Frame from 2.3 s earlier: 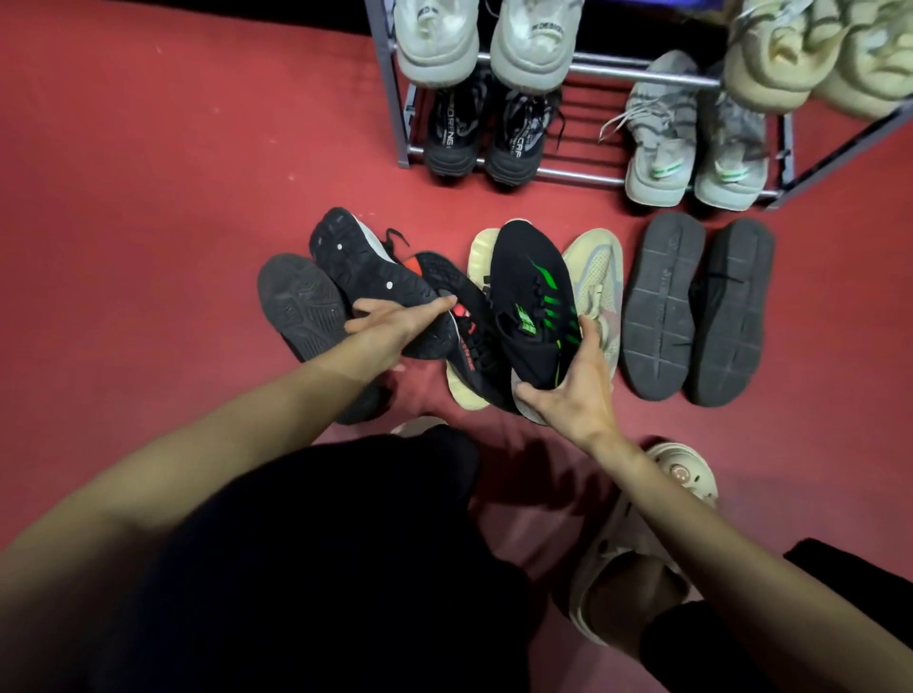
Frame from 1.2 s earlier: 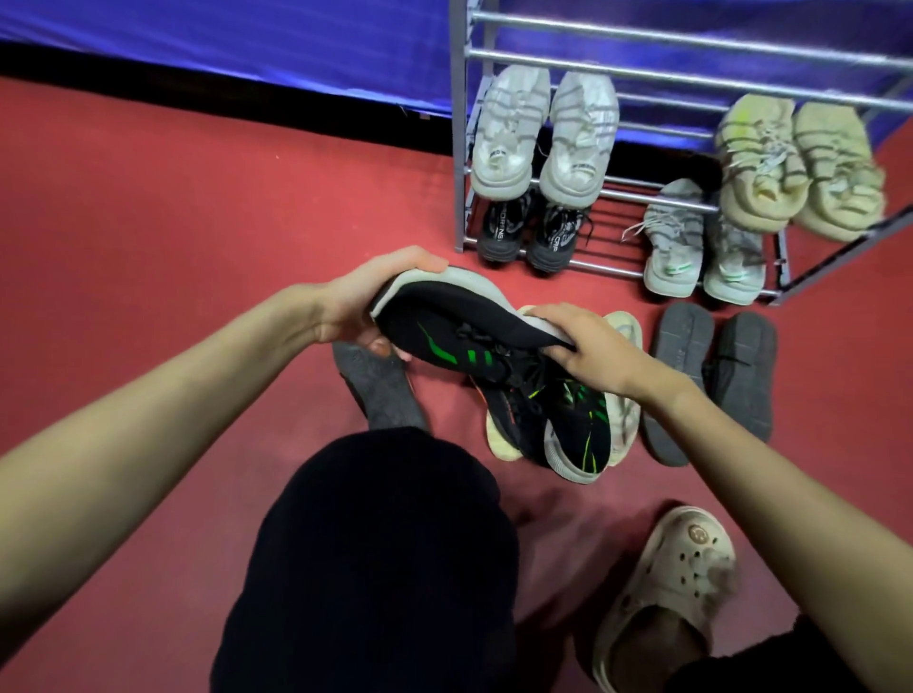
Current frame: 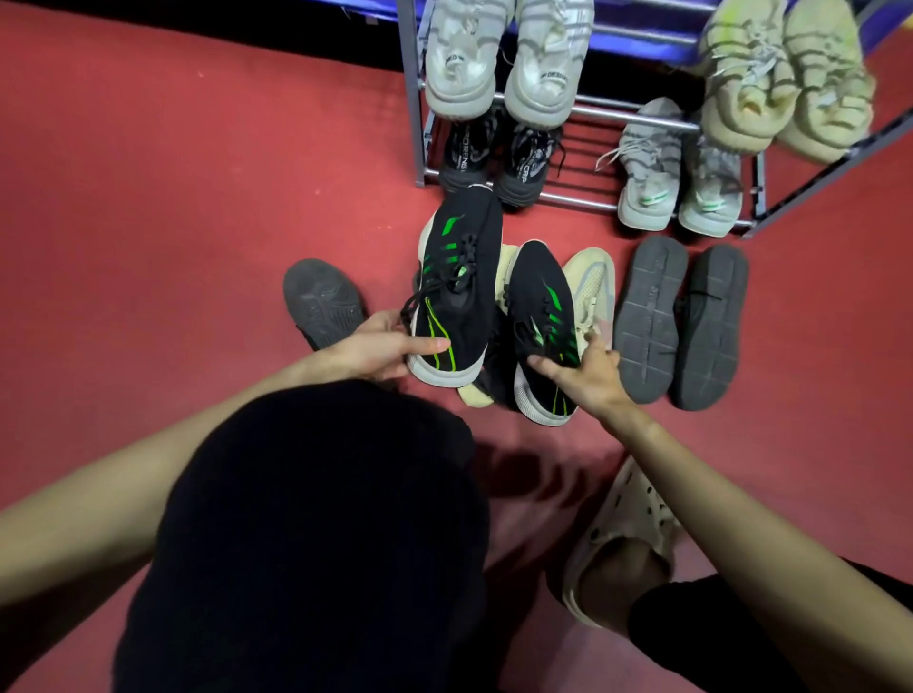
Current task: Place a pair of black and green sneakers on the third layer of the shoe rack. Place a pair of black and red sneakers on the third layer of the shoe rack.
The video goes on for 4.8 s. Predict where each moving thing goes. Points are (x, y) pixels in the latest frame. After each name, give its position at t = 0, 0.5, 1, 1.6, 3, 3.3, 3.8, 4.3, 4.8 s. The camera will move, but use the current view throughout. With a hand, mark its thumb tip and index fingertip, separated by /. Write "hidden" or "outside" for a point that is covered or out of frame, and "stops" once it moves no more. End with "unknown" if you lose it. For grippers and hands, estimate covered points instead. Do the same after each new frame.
black and green sneaker: (456, 286) (446, 264) (473, 103) outside outside stops
black and green sneaker: (544, 329) (551, 312) (670, 138) outside outside stops
black and red sneaker: (327, 307) (327, 307) (327, 307) (327, 307) (327, 307) (327, 307) (322, 318) (328, 283) (437, 230)
black and red sneaker: (496, 364) (496, 364) (496, 364) (496, 364) (496, 364) (496, 364) (466, 329) (490, 321) (564, 260)
left hand: (444, 347)/(451, 328) (434, 321)/(434, 298) (455, 192)/(466, 159) outside (401, 141)/(410, 133) (381, 327)/(345, 309) (403, 368)/(318, 351) (379, 314)/(339, 304) (394, 274)/(432, 258)
right hand: (524, 364)/(571, 344) (522, 363)/(563, 337) (637, 220)/(671, 192) outside (515, 200)/(551, 123) (489, 333)/(503, 275) (464, 369)/(494, 302) (473, 372)/(473, 275) (603, 294)/(520, 257)

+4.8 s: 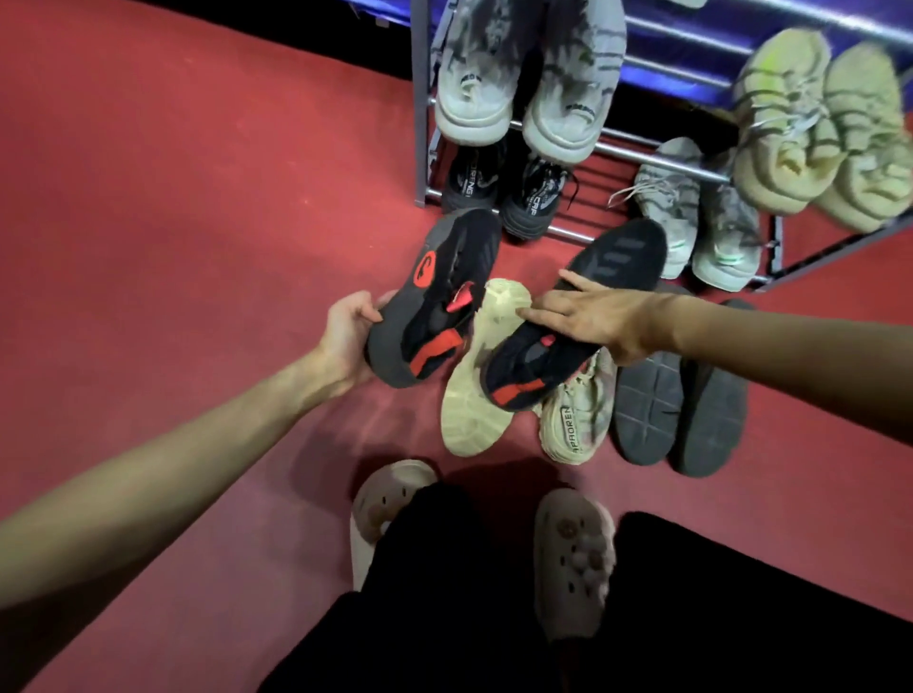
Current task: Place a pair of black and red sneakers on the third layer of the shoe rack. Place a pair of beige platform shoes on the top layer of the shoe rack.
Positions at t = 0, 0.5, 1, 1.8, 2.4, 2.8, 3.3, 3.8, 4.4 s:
black and red sneaker: (435, 297) (515, 340) (518, 343) outside outside outside outside outside outside
black and red sneaker: (573, 314) (574, 346) (578, 345) outside outside outside outside outside outside
left hand: (381, 316)/(426, 297) (442, 353)/(467, 351) (464, 388)/(478, 373) (656, 252)/(689, 247) outside outside outside outside (594, 283)/(611, 262)
right hand: (612, 351)/(523, 301) (588, 361)/(582, 331) (547, 383)/(586, 378) outside outside outside outside outside (679, 352)/(702, 325)

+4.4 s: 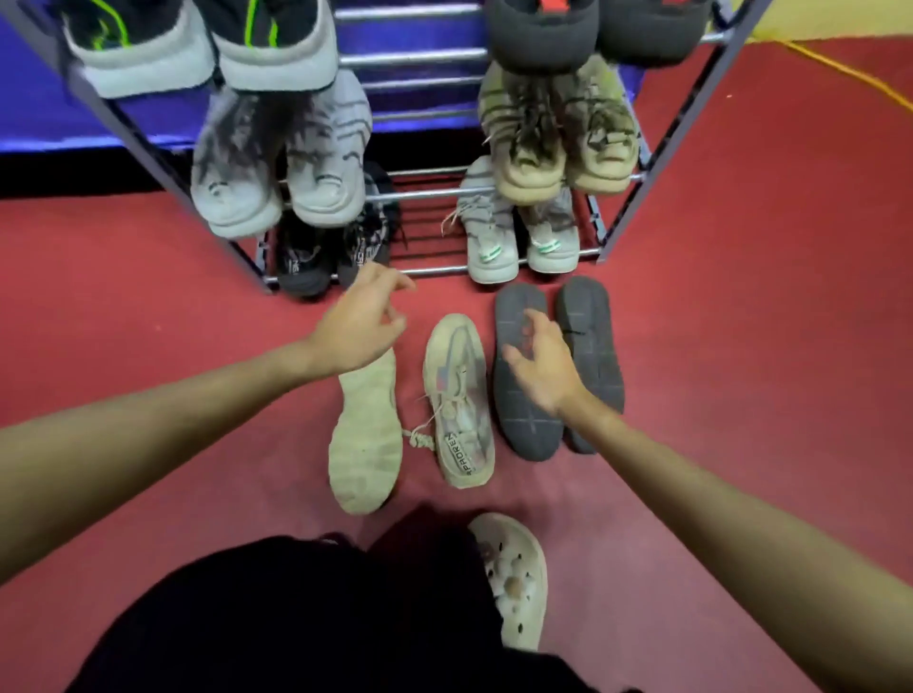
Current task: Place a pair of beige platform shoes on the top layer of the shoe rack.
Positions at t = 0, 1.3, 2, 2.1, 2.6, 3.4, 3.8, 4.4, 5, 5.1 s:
beige platform shoe: (367, 426) (250, 391) (403, 354) (443, 362) (444, 408) (436, 378) (412, 171) hidden outside outside
beige platform shoe: (459, 400) (374, 409) (354, 422) (354, 422) (373, 409) (306, 381) hidden hidden outside outside
left hand: (395, 317)/(408, 293) (234, 380)/(267, 382) (288, 318)/(331, 346) (325, 366)/(325, 385) (385, 471)/(371, 460) (306, 376)/(307, 383) outside unknown
right hand: (505, 349)/(524, 315) (359, 444)/(384, 399) (443, 373)/(455, 378) (466, 373)/(475, 397) (463, 434)/(470, 453) (472, 368)/(469, 362) (583, 218)/(535, 161) unknown

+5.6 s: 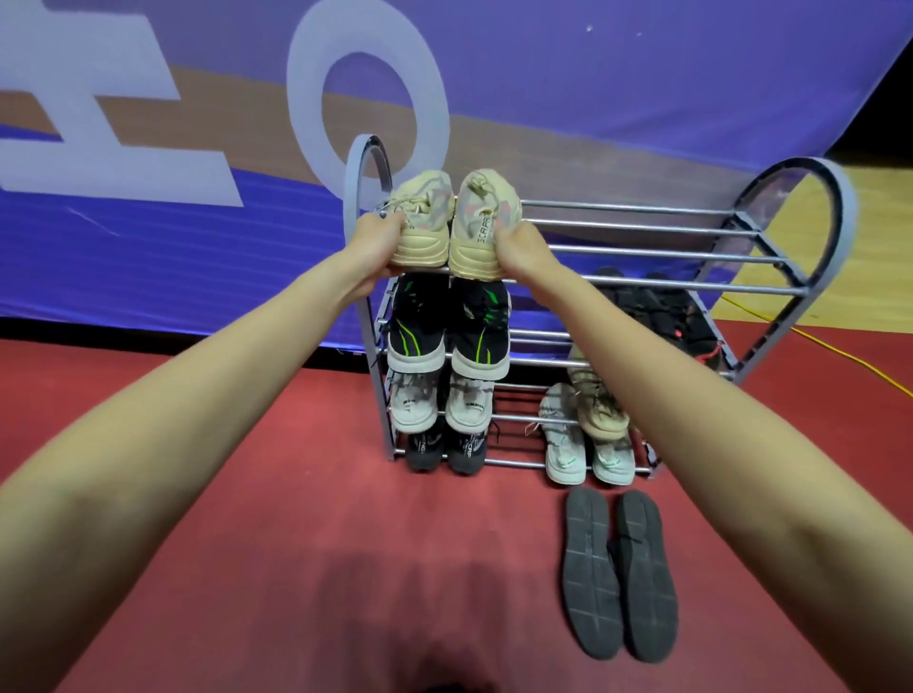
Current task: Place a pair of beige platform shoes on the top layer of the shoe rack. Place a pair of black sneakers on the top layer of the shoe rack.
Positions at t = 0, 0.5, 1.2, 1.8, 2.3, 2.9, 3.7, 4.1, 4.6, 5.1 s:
black sneaker with orange marks and gray sole: (591, 572) (591, 572) (593, 560) (588, 565) (588, 545) (495, 571) (481, 569) (480, 569) (482, 562) (536, 522)
black sneaker with orange marks and gray sole: (645, 576) (645, 576) (643, 559) (648, 554) (644, 573) (604, 623) (558, 589) (559, 588) (564, 579) (643, 542)
left hand: (401, 222)/(411, 229) (463, 414)/(474, 408) (564, 611)/(597, 576) (563, 624)/(617, 573) (571, 532)/(581, 522) (487, 523)/(486, 519) (496, 610)/(473, 591) (490, 632)/(473, 617) (479, 591)/(462, 589) (521, 534)/(514, 534)
right hand: (498, 210)/(500, 223) (578, 448)/(579, 430) (623, 639)/(651, 582) (650, 634)/(672, 587) (678, 610)/(689, 578) (636, 552)/(634, 559) (562, 542)/(557, 528) (526, 648)/(588, 615) (540, 621)/(581, 587) (644, 590)/(657, 559)

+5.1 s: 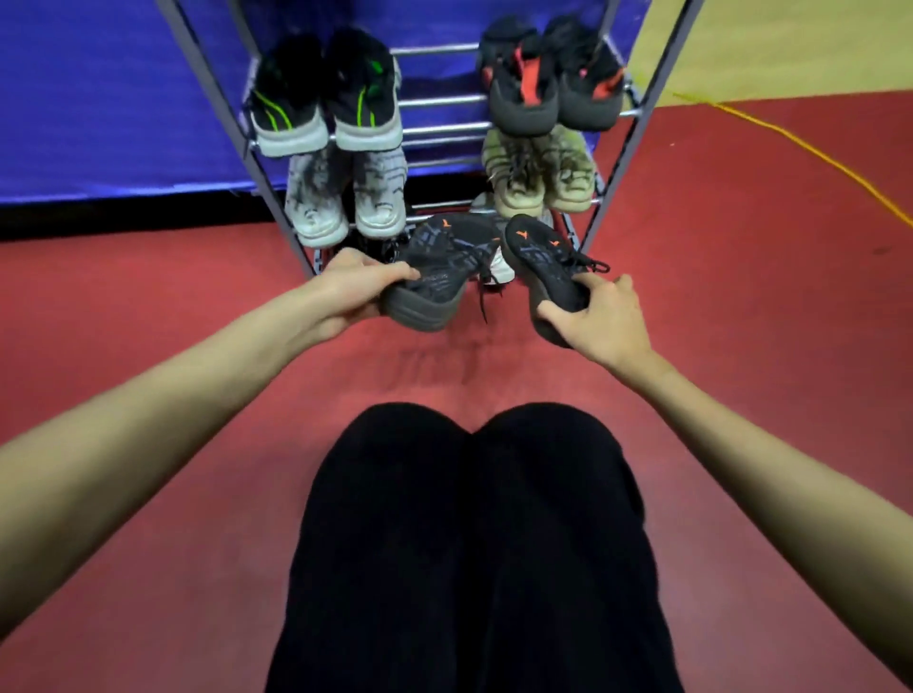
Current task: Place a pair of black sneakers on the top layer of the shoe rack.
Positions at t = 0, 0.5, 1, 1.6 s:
black sneaker with orange marks and gray sole: (439, 270) outside outside outside
black sneaker with orange marks and gray sole: (548, 277) (663, 4) outside outside
left hand: (421, 275)/(417, 282) (439, 25)/(446, 29) outside outside
right hand: (542, 301)/(561, 290) (646, 69)/(673, 45) outside outside

